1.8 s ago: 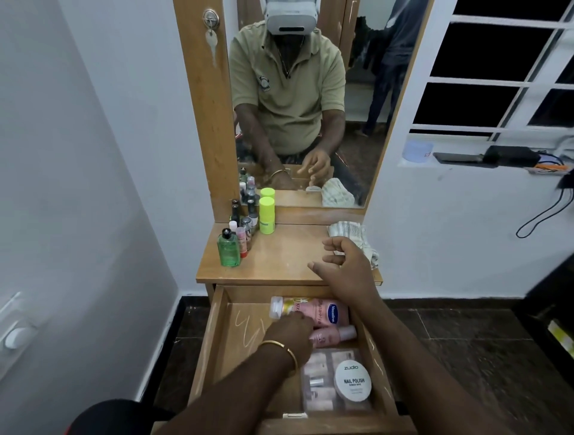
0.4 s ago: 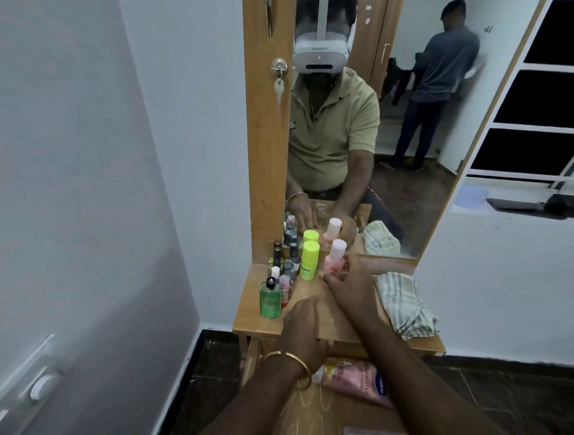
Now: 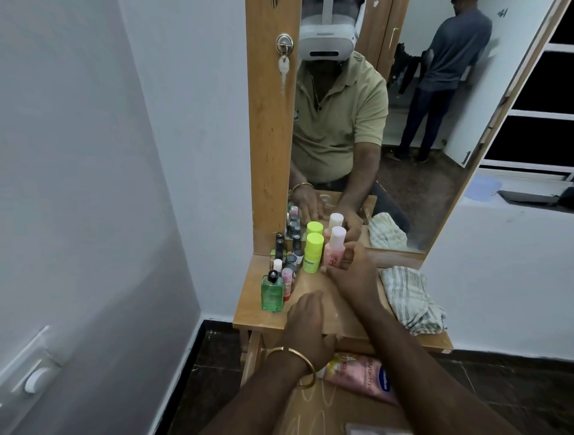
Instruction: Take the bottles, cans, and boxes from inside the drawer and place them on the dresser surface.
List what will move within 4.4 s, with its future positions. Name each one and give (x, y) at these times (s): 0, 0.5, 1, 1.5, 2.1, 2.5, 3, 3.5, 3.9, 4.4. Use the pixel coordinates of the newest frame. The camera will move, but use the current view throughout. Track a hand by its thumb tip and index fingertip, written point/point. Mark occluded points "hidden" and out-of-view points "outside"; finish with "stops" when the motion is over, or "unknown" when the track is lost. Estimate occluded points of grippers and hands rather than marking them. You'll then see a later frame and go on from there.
small pink bottle with pale cap: (335, 248) (335, 250) (353, 268) stops
pink Vaseline lotion tube: (359, 375) (359, 375) (359, 375) (359, 376) (350, 395) (358, 314) (336, 258) (325, 249) stops
left hand: (339, 328)/(323, 283) (345, 336)/(321, 286) (328, 390)/(334, 360) (330, 377)/(336, 349) (318, 403)/(320, 367) (356, 376)/(335, 352) (340, 307)/(317, 271) (336, 297)/(320, 268) (335, 298)/(313, 266) (360, 373)/(344, 343)
right hand: (323, 270)/(339, 250) (325, 277)/(341, 257) (359, 313)/(379, 293) (376, 329)/(396, 308) (358, 343)/(374, 327) (356, 359)/(381, 379) (334, 298)/(343, 277) (335, 283)/(335, 265) (335, 284)/(337, 267) (366, 323)/(369, 307)

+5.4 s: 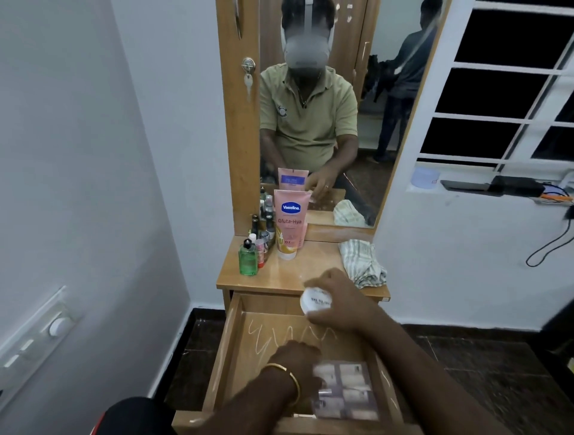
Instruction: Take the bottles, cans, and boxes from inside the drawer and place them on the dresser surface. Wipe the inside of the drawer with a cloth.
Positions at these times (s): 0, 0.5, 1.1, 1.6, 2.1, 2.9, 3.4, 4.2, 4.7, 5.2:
round white nail polish wipes jar: (316, 301) (278, 271) stops
clear plastic box of pink items: (344, 390) (343, 386) (342, 380) (330, 324) (321, 290) (322, 276) (322, 263) stops
green and white checked cloth: (362, 263) (362, 263) (362, 263) (362, 263) (362, 263) (362, 263) (362, 263) (360, 247) (321, 286) (303, 330)
right hand: (307, 317)/(303, 283) (271, 284)/(276, 249) (288, 273)/(299, 253) (358, 288)/(373, 281) (342, 301)/(348, 299) (331, 308)/(333, 297) (333, 291)/(333, 289) (360, 256)/(372, 250) (312, 328)/(318, 294) (314, 324)/(322, 303)

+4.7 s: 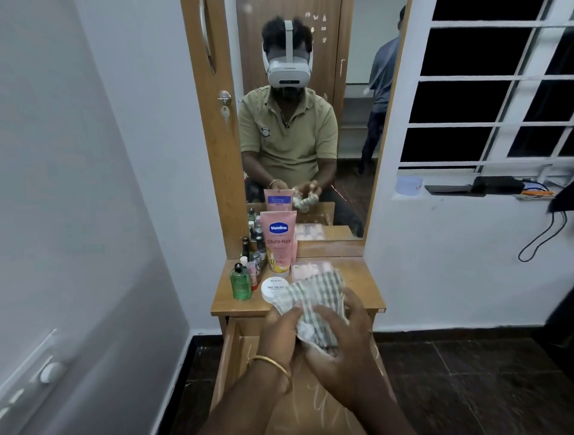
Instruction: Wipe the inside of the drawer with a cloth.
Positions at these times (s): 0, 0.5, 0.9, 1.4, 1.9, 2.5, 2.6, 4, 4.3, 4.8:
green and white checked cloth: (312, 305) (299, 352) (288, 332) (280, 361) (223, 345) (219, 364) (217, 395) outside outside outside
left hand: (304, 307)/(307, 298) (275, 332)/(290, 328) (264, 310)/(302, 322) (158, 327)/(197, 333) (186, 322)/(214, 326) (187, 323)/(215, 329) (186, 323)/(213, 329) (179, 336)/(216, 348) stops
right hand: (306, 350)/(309, 313) (308, 345)/(315, 322) (284, 337)/(281, 337) (280, 346)/(267, 329) (220, 345)/(212, 329) (217, 363)/(208, 345) (212, 394)/(197, 368) (223, 433)/outside (218, 424)/outside outside

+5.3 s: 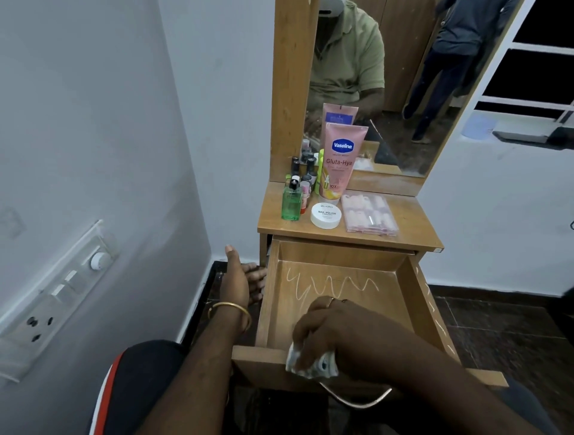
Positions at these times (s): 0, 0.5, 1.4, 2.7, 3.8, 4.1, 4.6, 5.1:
green and white checked cloth: (312, 363) (331, 363) (414, 372) (537, 381) (319, 291) (269, 266) (269, 319) (271, 299)
right hand: (313, 364)/(291, 363) (332, 373)/(317, 368) (415, 380)/(400, 380) (547, 385)/(527, 388) (332, 290)/(307, 282) (274, 259)/(267, 258) (269, 317)/(251, 304) (273, 295)/(255, 286)

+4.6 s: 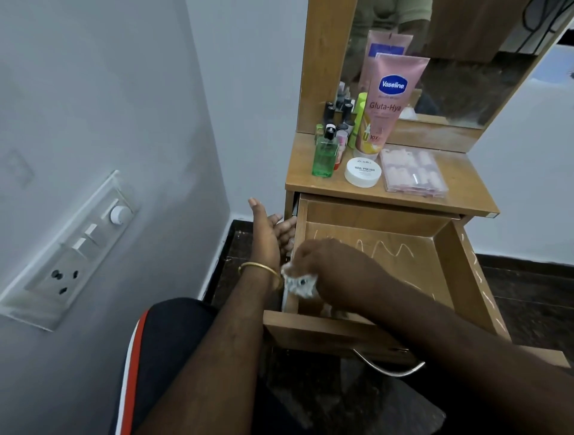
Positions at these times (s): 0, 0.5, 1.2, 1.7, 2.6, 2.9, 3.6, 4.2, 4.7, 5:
green and white checked cloth: (300, 283) (301, 262) (298, 297) (395, 330) (532, 339) (490, 287) (467, 241) (469, 244) (462, 235) (502, 313)
left hand: (253, 200)/(282, 214) (252, 200)/(285, 215) (254, 198)/(286, 217) (256, 198)/(285, 211) (444, 274)/(411, 240) (437, 272)/(409, 247) (437, 276)/(403, 248) (436, 277)/(403, 253) (438, 278)/(407, 256) (439, 270)/(418, 252)
right hand: (299, 280)/(280, 266) (303, 258)/(283, 247) (302, 288)/(276, 294) (387, 336)/(374, 329) (555, 343)/(506, 335) (508, 300)/(478, 276) (472, 249)/(458, 224) (477, 250)/(461, 229) (469, 237)/(460, 238) (526, 320)/(479, 295)

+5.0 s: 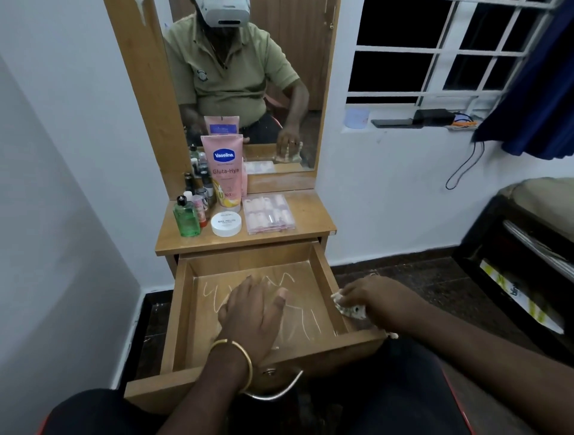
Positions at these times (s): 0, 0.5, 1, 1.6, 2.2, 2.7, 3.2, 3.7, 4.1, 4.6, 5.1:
green and white checked cloth: (350, 308) (353, 300) (139, 383) (418, 320) (336, 277) (180, 271) (171, 352) (277, 271) (225, 286) (253, 286) (220, 290)
left hand: (281, 290)/(275, 279) (148, 268)/(188, 269) (69, 307)/(141, 299) (84, 284)/(154, 273) (102, 282)/(162, 271) (111, 284)/(159, 272) (118, 280)/(174, 271) (171, 283)/(186, 284) stops
right hand: (365, 308)/(333, 299) (355, 292)/(327, 301) (145, 373)/(135, 380) (418, 335)/(419, 346) (359, 272)/(315, 271) (187, 271)/(178, 265) (172, 354)/(157, 344) (283, 272)/(277, 264) (231, 282)/(229, 282) (259, 284)/(247, 280) (206, 297)/(210, 287)

